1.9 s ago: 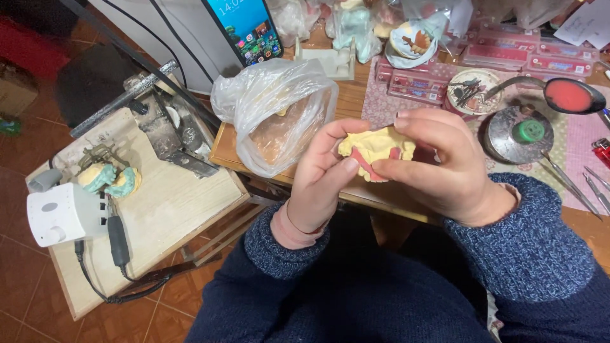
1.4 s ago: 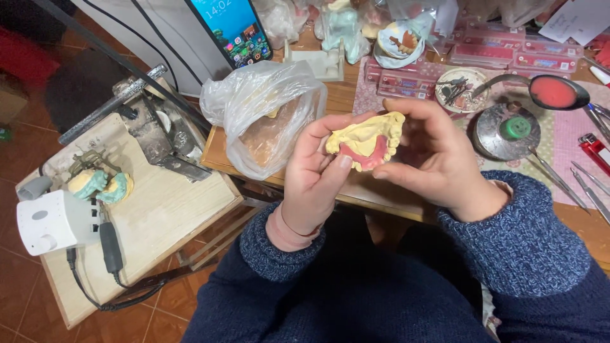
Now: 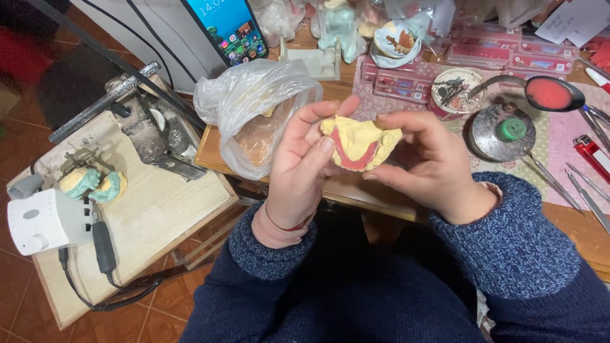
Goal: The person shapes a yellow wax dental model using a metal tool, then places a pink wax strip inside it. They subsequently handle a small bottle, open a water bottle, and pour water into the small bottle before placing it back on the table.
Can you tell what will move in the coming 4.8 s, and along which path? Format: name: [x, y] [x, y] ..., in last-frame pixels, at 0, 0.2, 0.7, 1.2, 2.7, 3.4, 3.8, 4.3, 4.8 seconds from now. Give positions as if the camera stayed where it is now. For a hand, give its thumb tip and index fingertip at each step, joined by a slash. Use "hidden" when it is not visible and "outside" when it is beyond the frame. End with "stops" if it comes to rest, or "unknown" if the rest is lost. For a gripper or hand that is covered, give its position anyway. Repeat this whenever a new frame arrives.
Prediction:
pink U-shaped wax denture: [355, 161] [360, 155] [365, 151] [370, 151] [379, 157] [380, 161] [380, 163] stops
left hand: [330, 138]/[333, 106] [331, 137]/[343, 104] [355, 167]/[340, 103] [359, 170]/[326, 106] [369, 179]/[326, 123] [371, 182]/[327, 126] [368, 183]/[328, 120] [367, 181]/[326, 119] [368, 177]/[326, 120]
right hand: [372, 173]/[387, 119] [377, 175]/[391, 120] [382, 174]/[391, 121] [383, 169]/[384, 107] [407, 142]/[392, 98] [422, 148]/[396, 101] [415, 147]/[400, 102] [434, 145]/[400, 104] [411, 150]/[405, 103]

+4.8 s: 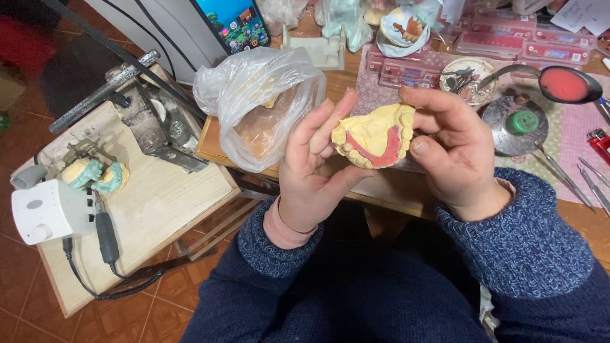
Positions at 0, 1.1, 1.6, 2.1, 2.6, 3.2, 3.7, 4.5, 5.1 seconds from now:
yellow dental model: [374, 136] [372, 137] [372, 136] [374, 131] [381, 128] [437, 90] [382, 116] [323, 181] [268, 243]
pink U-shaped wax denture: [380, 158] [372, 159] [371, 158] [372, 155] [370, 146] hidden hidden hidden hidden
clear plastic bag: [261, 105] [261, 105] [261, 105] [261, 105] [261, 105] [261, 105] [261, 105] [231, 119] [263, 237]
left hand: [370, 170]/[328, 111] [365, 166]/[330, 110] [362, 164]/[334, 110] [371, 161]/[366, 130] [364, 158]/[365, 137] [350, 149]/[347, 138] [267, 129]/[257, 123] [179, 160]/[179, 131] [164, 202]/[136, 206]
right hand: [416, 142]/[411, 94] [406, 153]/[416, 111] [408, 153]/[422, 115] [392, 161]/[415, 114] [379, 163]/[394, 99] [421, 125]/[470, 62] [387, 144]/[402, 122] [229, 139]/[221, 107] [387, 233]/[379, 210]

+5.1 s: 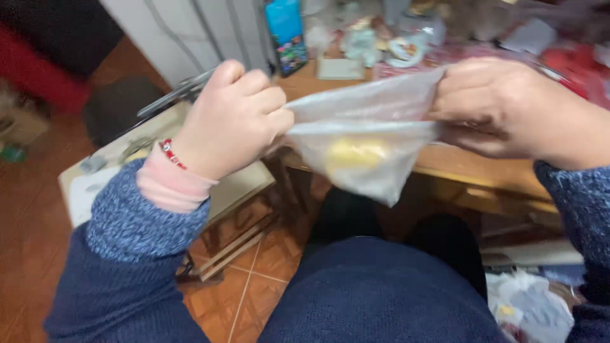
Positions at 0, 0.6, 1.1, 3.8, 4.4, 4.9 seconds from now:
clear plastic bag: [360, 138] [565, 281] outside outside hidden hidden
left hand: [280, 126]/[266, 123] [531, 285]/[543, 256] [607, 318]/outside unknown
right hand: [442, 139]/[436, 121] [554, 314]/[544, 296] outside outside unknown

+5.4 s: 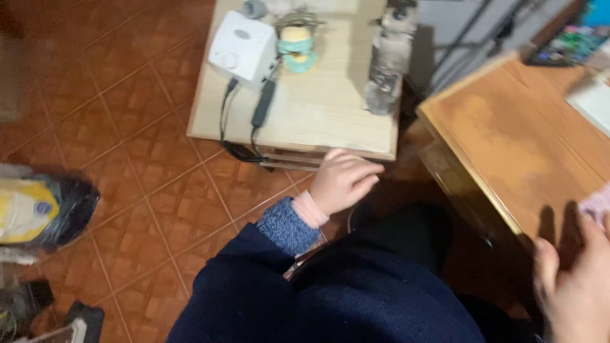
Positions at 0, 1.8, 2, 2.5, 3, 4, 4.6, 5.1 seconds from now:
metal articulator with teal dental casts: [297, 43] [245, 93] [272, 92] outside outside outside outside outside
pink wax palate plate: outside outside outside outside [609, 258] outside outside outside
left hand: [373, 174]/[377, 166] [232, 66]/[219, 48] [259, 69]/[254, 48] [585, 142]/[587, 119] outside outside [604, 86]/[594, 86] [585, 112]/[604, 77]
right hand: [541, 240]/[582, 216] [290, 173]/[291, 129] [306, 199]/[288, 184] [525, 281]/[546, 290] outside outside outside outside

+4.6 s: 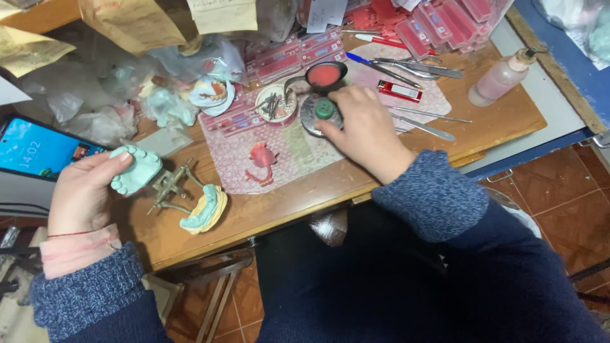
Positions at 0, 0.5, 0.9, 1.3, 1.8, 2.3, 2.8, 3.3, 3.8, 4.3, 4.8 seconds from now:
green burner cap: [324, 109] [354, 93] [361, 36] [353, 44] stops
round metal alcohol burner: [318, 116] [318, 116] [318, 116] [318, 116] [318, 116] [318, 116] [318, 116] [321, 110] [333, 113] [340, 116] [340, 116]
red lighter: [400, 91] [400, 91] [400, 91] [400, 91] [389, 75] [343, 106] [403, 87] [416, 94] stops
small translucent bottle: [498, 81] [498, 81] [498, 81] [498, 81] [498, 81] [498, 81] [498, 81] [498, 81] [498, 81] [498, 81] [487, 140]
white nozzle cap with wick: [523, 58] [523, 58] [523, 58] [523, 58] [523, 58] [523, 58] [523, 58] [523, 58] [523, 58] [523, 58] [532, 125]
left hand: [127, 157]/[135, 153] [147, 167]/[129, 147] [154, 197]/[109, 175] [172, 274]/[154, 267] [278, 262]/[275, 251] [302, 261]/[302, 253] [295, 265]/[290, 255] [287, 111]/[296, 43] [288, 117]/[289, 33] [311, 157]/[321, 84] [502, 199]/[503, 146]
right hand: [320, 124]/[334, 98] [349, 104]/[361, 87] [368, 34]/[361, 23] [382, 60]/[389, 56] [397, 83]/[405, 75] [344, 110]/[346, 96] [404, 89]/[415, 82] [317, 139]/[332, 86] [331, 144]/[347, 89] [503, 101]/[523, 101] [503, 130]/[536, 117]

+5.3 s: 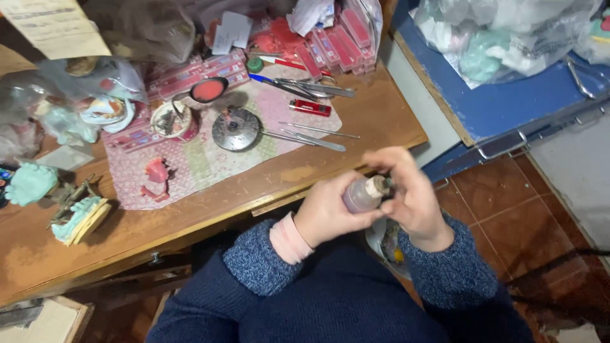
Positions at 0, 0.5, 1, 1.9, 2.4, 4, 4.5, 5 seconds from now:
small translucent bottle: [362, 194] [369, 188] [369, 189] [371, 193] [272, 191] [271, 171] stops
white nozzle cap with wick: [379, 186] [389, 177] [401, 174] [469, 158] [383, 117] [372, 113] stops
large clear bottle with red cap: hidden hidden hidden hidden hidden [554, 193] [311, 295] [267, 339]
left hand: [379, 218]/[370, 183] [385, 208]/[374, 180] [386, 208]/[373, 182] [386, 215]/[375, 181] [293, 204]/[274, 171] [255, 222]/[233, 195] [300, 329]/[264, 267] outside
right hand: [373, 200]/[372, 160] [388, 194]/[424, 124] [405, 184]/[453, 129] [468, 155]/[535, 119] [387, 123]/[376, 74] [539, 272]/[569, 176] outside/[320, 239] [304, 342]/[248, 283]

